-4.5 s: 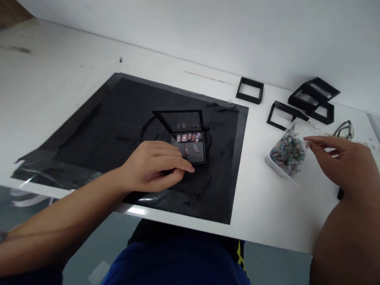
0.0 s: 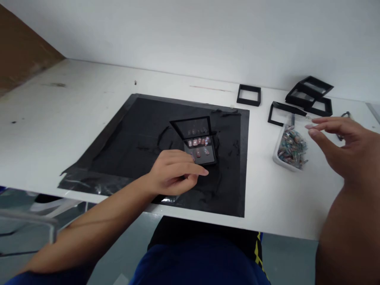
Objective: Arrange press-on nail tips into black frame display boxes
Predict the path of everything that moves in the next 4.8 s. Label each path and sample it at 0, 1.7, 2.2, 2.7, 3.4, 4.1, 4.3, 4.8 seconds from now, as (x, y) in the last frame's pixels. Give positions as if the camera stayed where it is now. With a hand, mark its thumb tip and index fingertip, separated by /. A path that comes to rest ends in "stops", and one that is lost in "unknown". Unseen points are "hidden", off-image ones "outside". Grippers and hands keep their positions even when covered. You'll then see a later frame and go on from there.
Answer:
black frame display box with pink nails: (197, 143) (197, 143) (197, 143) (197, 143) (194, 146) (195, 148) (198, 147) (207, 151)
pink press-on nail tip: (309, 127) hidden hidden (246, 177) (211, 151) (211, 153) (210, 153) hidden
left hand: (197, 170)/(207, 175) (197, 165)/(204, 164) (198, 166)/(206, 169) (176, 144)/(184, 136) (187, 130)/(187, 118) (189, 132)/(192, 122) (191, 134)/(195, 125) (201, 160)/(209, 150)
right hand: (311, 133)/(313, 131) (247, 178)/(244, 178) unknown

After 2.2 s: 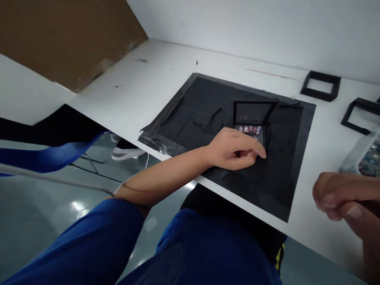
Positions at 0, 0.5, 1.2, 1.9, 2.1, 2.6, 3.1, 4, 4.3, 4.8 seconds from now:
black frame display box with pink nails: (252, 125) (252, 125) (250, 131) (251, 133) (253, 133) (260, 139) (259, 139) (258, 147) (265, 139) (262, 138)
pink press-on nail tip: hidden (312, 179) (262, 140) (261, 143) (261, 142) hidden hidden hidden hidden hidden
left hand: (255, 152)/(263, 157) (245, 123)/(251, 117) (249, 112)/(249, 100) (251, 114)/(254, 105) (252, 118)/(255, 109) (254, 147)/(263, 138) (257, 154)/(263, 143) (252, 143)/(262, 144) (252, 139)/(260, 133) (257, 152)/(265, 134)

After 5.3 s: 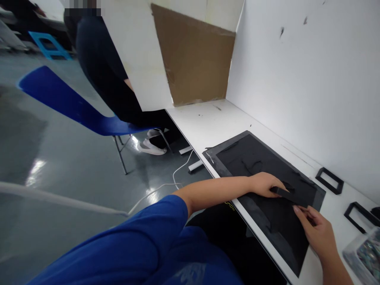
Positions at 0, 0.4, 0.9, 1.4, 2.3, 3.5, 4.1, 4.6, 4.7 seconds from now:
black frame display box with pink nails: (290, 196) (290, 195) (280, 169) (214, 123) (210, 118) stops
empty black frame display box: (360, 217) (360, 217) (360, 217) (360, 217) (360, 215) (324, 203) (311, 204) (309, 201) (311, 199)
left hand: (280, 197)/(290, 198) (281, 192)/(292, 193) (267, 168)/(286, 162) (220, 120)/(217, 118) (220, 127)/(220, 123) (221, 134)/(222, 129) (222, 137)/(223, 136) (227, 144)/(229, 137) (228, 145)/(229, 140)
right hand: (294, 211)/(295, 211) (293, 210)/(293, 207) (294, 208)/(294, 200) (296, 203)/(293, 201) (334, 211)/(345, 211) (312, 199)/(320, 197) (320, 204)/(325, 206) (324, 205)/(330, 206) (323, 205)/(329, 207)

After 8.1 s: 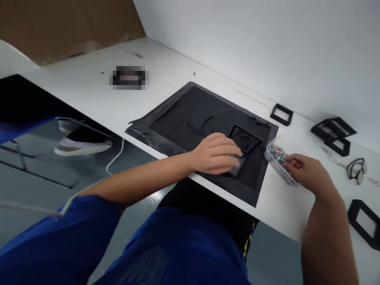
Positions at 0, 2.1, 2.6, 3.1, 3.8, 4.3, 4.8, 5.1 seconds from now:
clear plastic tub of nail tips: (280, 162) (274, 153) stops
bright green press-on nail tip: hidden hidden hidden (263, 163) (261, 165) (268, 167) (254, 162) (247, 160)
left hand: (232, 165)/(232, 165) (244, 180)/(257, 183) (249, 172)/(261, 173) (255, 162)/(261, 158) (255, 166)/(263, 163) (256, 167)/(263, 162) (255, 163)/(261, 166) (231, 168)/(239, 167)

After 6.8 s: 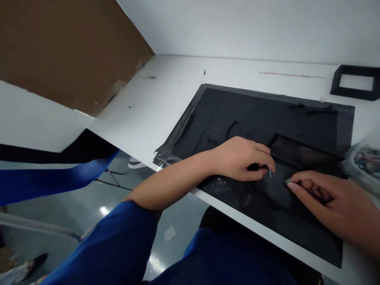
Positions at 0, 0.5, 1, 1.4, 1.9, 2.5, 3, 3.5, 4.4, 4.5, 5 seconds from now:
bright green press-on nail tip: (289, 182) (289, 177) (288, 178) (288, 176) (287, 175) (286, 174) (281, 168) (277, 163) (280, 157) (280, 158) (283, 158)
left hand: (264, 169)/(272, 173) (263, 172)/(270, 174) (269, 173)/(272, 171) (268, 172)/(270, 175) (260, 170)/(266, 178) (270, 176)/(275, 174) (260, 160)/(275, 168) (271, 178)/(277, 168) (277, 170)/(281, 156) (276, 170)/(281, 155) (274, 163)/(281, 151)
right hand: (291, 188)/(292, 188) (291, 186)/(291, 185) (291, 186)/(290, 183) (292, 183)/(289, 181) (289, 179)/(289, 179) (291, 174)/(286, 176) (281, 170)/(286, 171) (285, 171)/(290, 164) (289, 172)/(295, 162) stops

